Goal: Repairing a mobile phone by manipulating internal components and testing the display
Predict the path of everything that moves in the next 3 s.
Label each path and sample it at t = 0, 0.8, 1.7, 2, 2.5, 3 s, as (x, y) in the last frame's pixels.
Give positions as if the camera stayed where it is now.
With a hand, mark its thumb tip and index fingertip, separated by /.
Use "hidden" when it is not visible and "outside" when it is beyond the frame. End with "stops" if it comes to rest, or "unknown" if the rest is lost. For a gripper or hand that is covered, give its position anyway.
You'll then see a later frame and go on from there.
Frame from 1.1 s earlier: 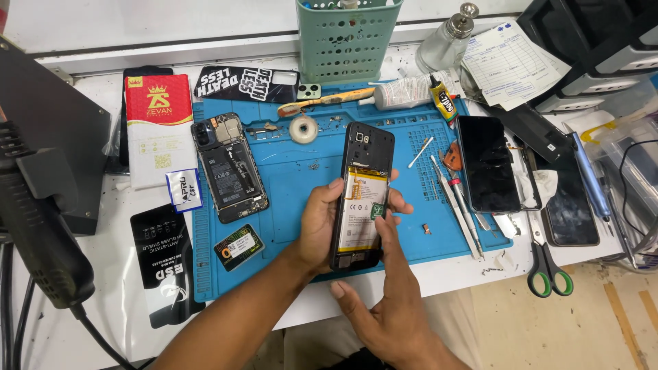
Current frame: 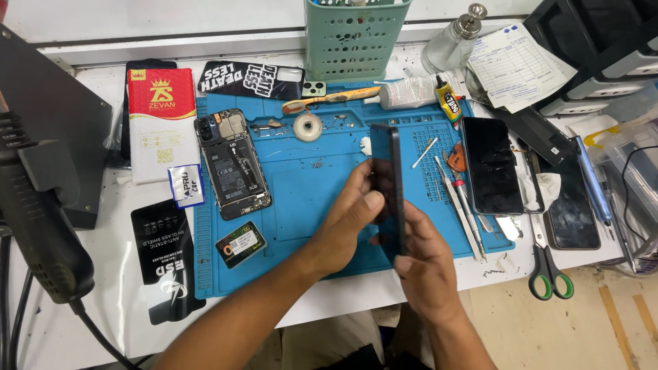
black smartphone with exposed silver battery: (388, 191) (425, 194) (420, 198) (403, 199) (402, 185) (398, 203)
left hand: (376, 194)/(395, 172) (395, 208)/(395, 165) (405, 215)/(407, 180) (420, 239)/(410, 190) (388, 234)/(380, 148) (404, 195)/(415, 191)
right hand: (398, 270)/(393, 202) (469, 222)/(423, 201) (463, 226)/(413, 202) (429, 242)/(401, 204) (445, 253)/(428, 200) (436, 237)/(455, 217)

